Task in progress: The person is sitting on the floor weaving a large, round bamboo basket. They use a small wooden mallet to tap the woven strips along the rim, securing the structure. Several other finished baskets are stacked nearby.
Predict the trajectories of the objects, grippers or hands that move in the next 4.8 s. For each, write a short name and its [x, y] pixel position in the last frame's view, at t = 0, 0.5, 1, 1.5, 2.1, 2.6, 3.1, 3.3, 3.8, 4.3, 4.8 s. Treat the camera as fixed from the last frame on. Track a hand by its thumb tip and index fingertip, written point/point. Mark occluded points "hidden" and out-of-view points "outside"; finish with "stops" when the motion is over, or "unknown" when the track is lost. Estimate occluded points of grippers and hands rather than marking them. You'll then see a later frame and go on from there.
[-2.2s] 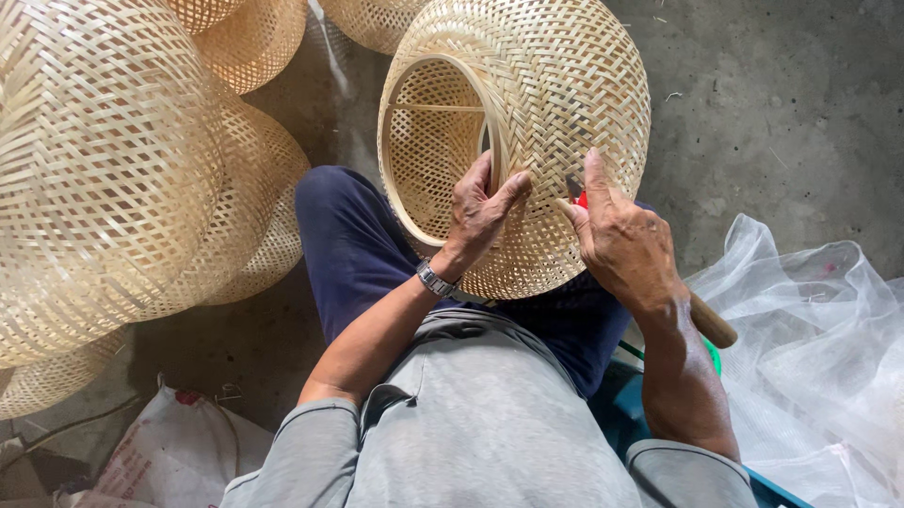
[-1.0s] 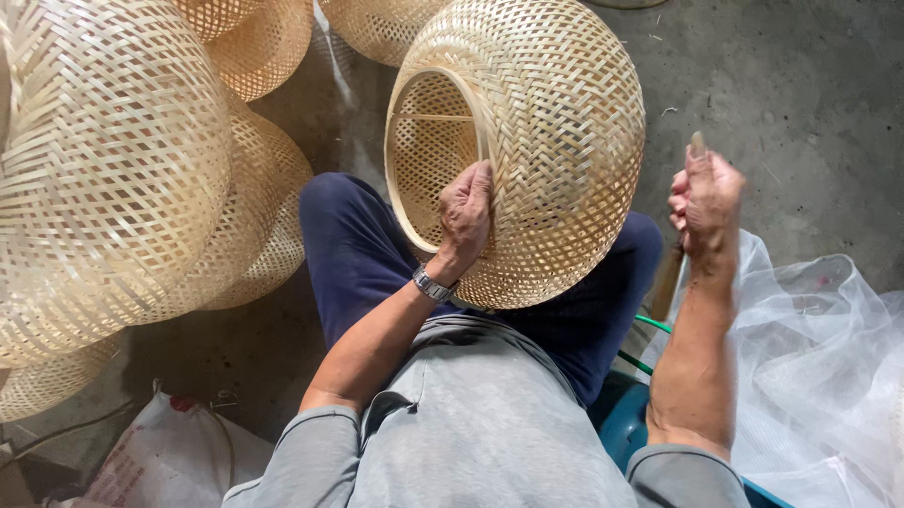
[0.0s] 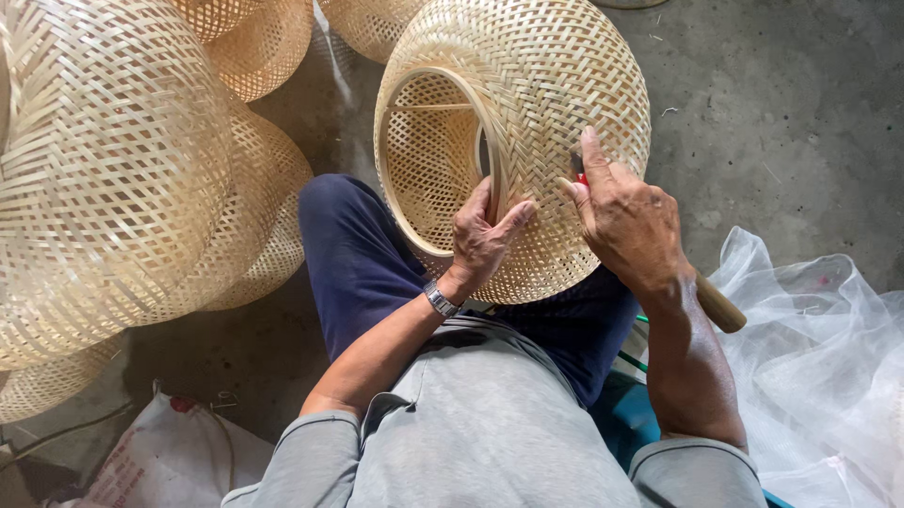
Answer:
wooden-handled knife with red collar: [657, 248] [653, 251] [686, 187] [652, 220] [643, 230] [646, 242] [643, 283] [658, 267] [640, 265] [638, 270] [663, 255]
left hand: [530, 205]/[515, 181] [530, 208]/[516, 184] [528, 218]/[510, 189] [488, 211]/[481, 175] [437, 176]/[453, 169] [427, 136]/[450, 134] [451, 130]/[474, 122] [452, 130]/[474, 123] [465, 147]/[484, 140] [470, 153]/[491, 144] [462, 148]/[484, 138]
right hand: [566, 186]/[587, 130] [559, 190]/[566, 146] [650, 125]/[680, 92] [654, 132]/[638, 176] [638, 155]/[617, 182] [641, 181]/[621, 198] [664, 213]/[637, 199] [633, 211]/[647, 179] [571, 207]/[617, 150] [572, 204]/[587, 160] [636, 180]/[642, 152]

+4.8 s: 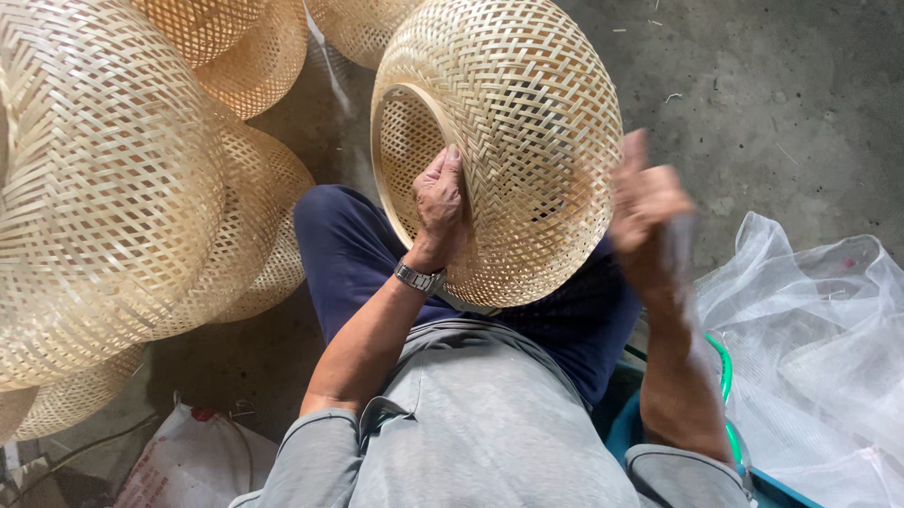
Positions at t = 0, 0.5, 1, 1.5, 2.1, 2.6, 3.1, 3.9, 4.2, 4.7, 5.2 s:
wooden-handled knife with red collar: [654, 247] [659, 254] [648, 251] [655, 243] [652, 244] [646, 233] [646, 243] [687, 191] [679, 243] [664, 243] [594, 264]
right hand: [622, 173]/[626, 145] [574, 206]/[590, 147] [563, 210]/[558, 166] [559, 208]/[571, 138] [552, 206]/[548, 157] [571, 186]/[569, 143] [553, 202]/[562, 138] [656, 116]/[669, 69] [595, 196]/[600, 138] [563, 207]/[560, 150] [517, 236]/[494, 200]

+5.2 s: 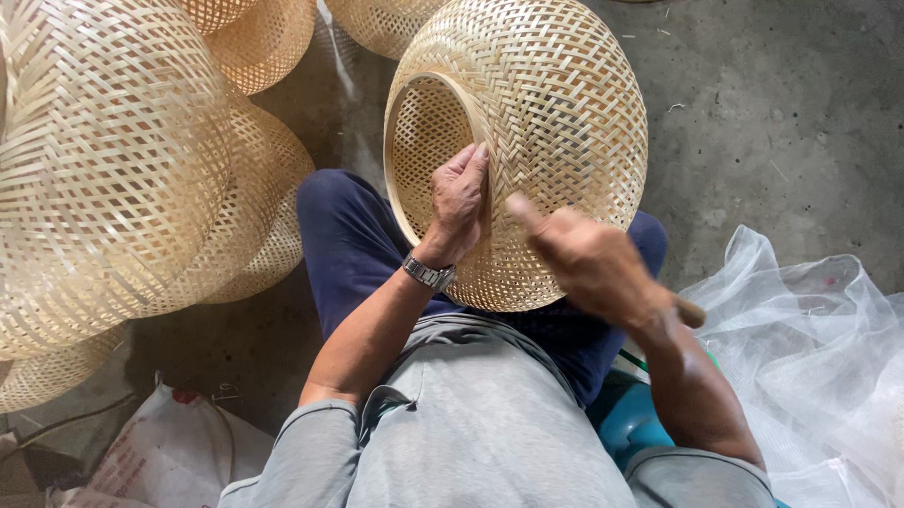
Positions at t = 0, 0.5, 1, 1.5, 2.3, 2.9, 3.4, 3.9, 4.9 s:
wooden-handled knife with red collar: [609, 268] [666, 262] [663, 263] [671, 261] [680, 254] [682, 249] [662, 244] stops
left hand: [479, 147]/[500, 141] [481, 149]/[502, 140] [479, 149]/[500, 140] [476, 149]/[498, 139] [478, 151]/[500, 143] [480, 151]/[502, 146] [482, 150]/[503, 143] [483, 153]/[503, 147] [468, 136]/[485, 125]
right hand: [531, 234]/[512, 195] [580, 209]/[595, 149] [581, 210]/[597, 149] [603, 203]/[604, 154] [581, 210]/[591, 144] [576, 207]/[579, 150] [582, 193]/[581, 146] [565, 203]/[573, 146] [582, 208]/[557, 168]

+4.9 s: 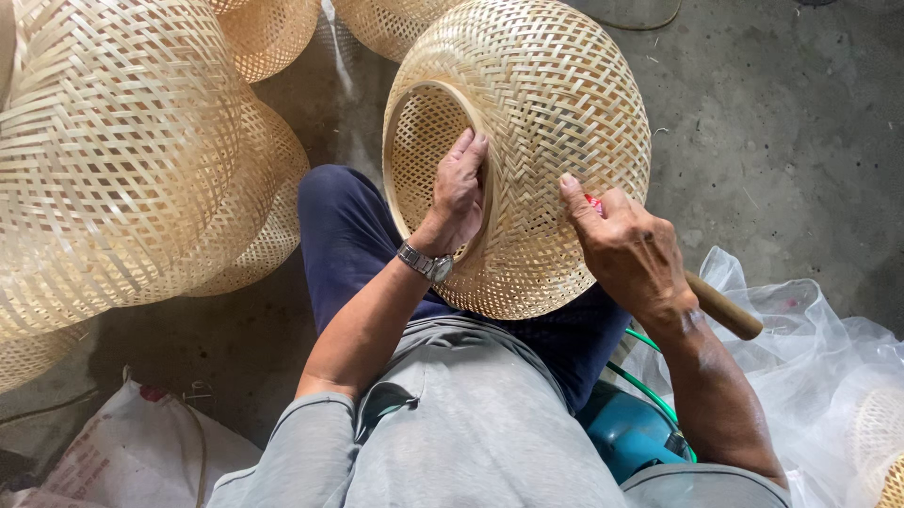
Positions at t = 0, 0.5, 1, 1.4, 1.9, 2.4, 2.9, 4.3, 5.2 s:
round woven bamboo basket: [517, 157] [520, 154] [520, 138] [517, 140] [528, 148] [518, 136] [525, 154] stops
wooden-handled knife with red collar: [664, 262] [663, 273] [625, 281] [683, 258] [685, 264] [686, 264] [708, 215] [717, 226] [685, 259]
left hand: [478, 140]/[495, 130] [484, 103]/[509, 109] [502, 105]/[532, 114] [491, 101]/[517, 102] [504, 109]/[522, 101] [503, 126]/[520, 132] [515, 136]/[540, 142] [514, 140]/[535, 154] [512, 122]/[532, 126]
right hand: [588, 217]/[567, 177] [593, 226]/[580, 185] [570, 235]/[557, 199] [646, 202]/[681, 162] [640, 208]/[670, 164] [616, 209]/[631, 161] [591, 194]/[591, 130] [605, 182]/[594, 141] [619, 213]/[640, 147]

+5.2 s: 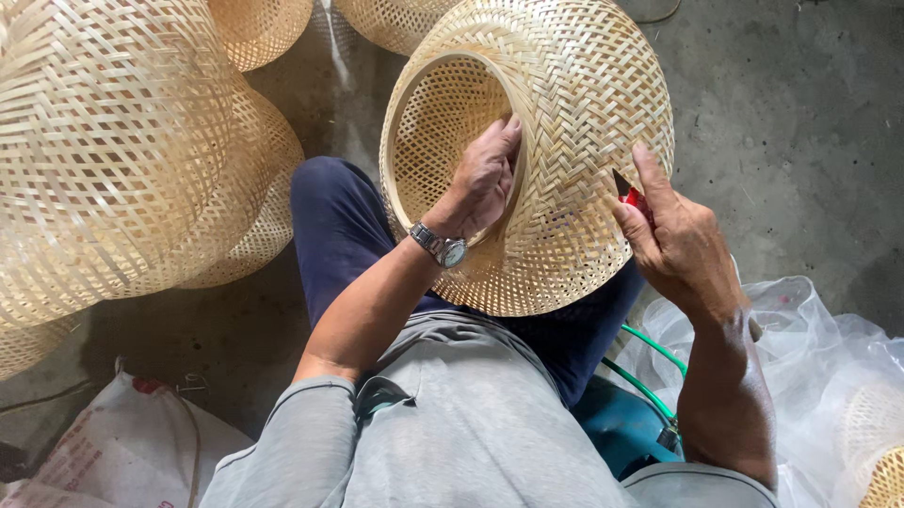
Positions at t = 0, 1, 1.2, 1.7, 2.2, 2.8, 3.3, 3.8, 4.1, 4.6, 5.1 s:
round woven bamboo basket: [527, 150] [518, 129] [517, 139] [515, 139] [514, 141] [532, 137] [541, 155] [540, 155] [536, 154] [538, 157] [543, 157]
wooden-handled knife with red collar: [684, 254] [686, 226] [701, 212] [687, 217] [681, 227] [737, 185] [748, 203] [745, 200] [732, 206] [723, 211] [711, 224]
left hand: [510, 116]/[531, 120] [503, 168]/[518, 148] [497, 176]/[515, 158] [505, 179]/[521, 161] [509, 180]/[524, 160] [510, 152]/[517, 171] [510, 157]/[522, 172] [515, 162]/[512, 184] [512, 162]/[522, 175] [515, 167]/[518, 186] [513, 164]/[516, 183]
right hand: [619, 207]/[640, 142] [602, 185]/[620, 129] [594, 181]/[605, 114] [586, 170]/[596, 116] [589, 178]/[602, 119] [617, 181]/[607, 118] [612, 204]/[595, 153] [608, 205]/[579, 166] [600, 207]/[575, 179] [605, 208]/[577, 184] [600, 204]/[579, 169]

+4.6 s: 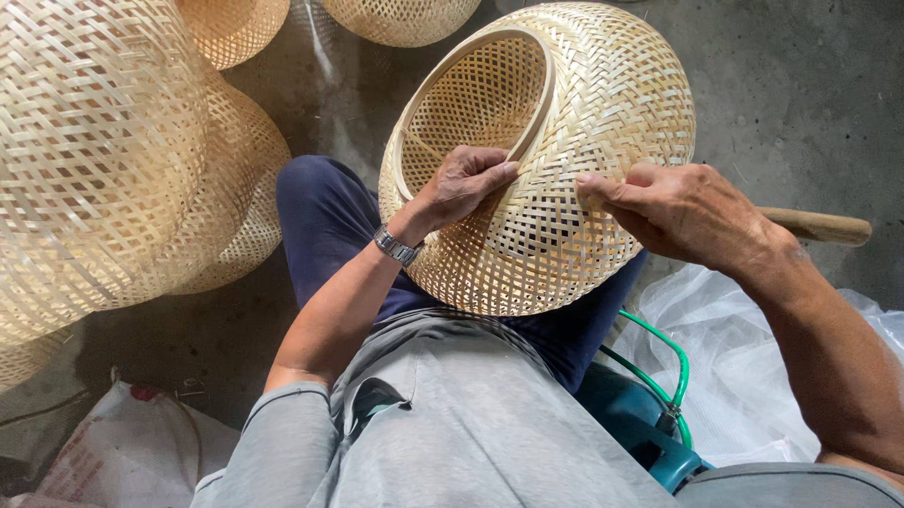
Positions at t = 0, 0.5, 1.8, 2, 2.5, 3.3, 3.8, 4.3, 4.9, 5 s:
round woven bamboo basket: [537, 157] [542, 156] [518, 134] stops
wooden-handled knife with red collar: [729, 212] [717, 225] [625, 282] [626, 290] [609, 286] [633, 286] [637, 302] [611, 294] [603, 290] [601, 289]
left hand: [513, 167]/[517, 187] [511, 164]/[514, 183] [511, 194]/[515, 177] [515, 201]/[518, 183] [518, 202]/[520, 182] [516, 200]/[520, 179] [509, 185]/[518, 178] [514, 190]/[520, 182] stops
right hand: [606, 209]/[577, 185] [601, 204]/[579, 169] [604, 225]/[647, 167] [590, 227]/[634, 163] [570, 216]/[614, 157] [637, 203]/[668, 162] [616, 239]/[647, 188] [569, 224]/[603, 165] [564, 218]/[598, 164] [563, 216]/[594, 166]

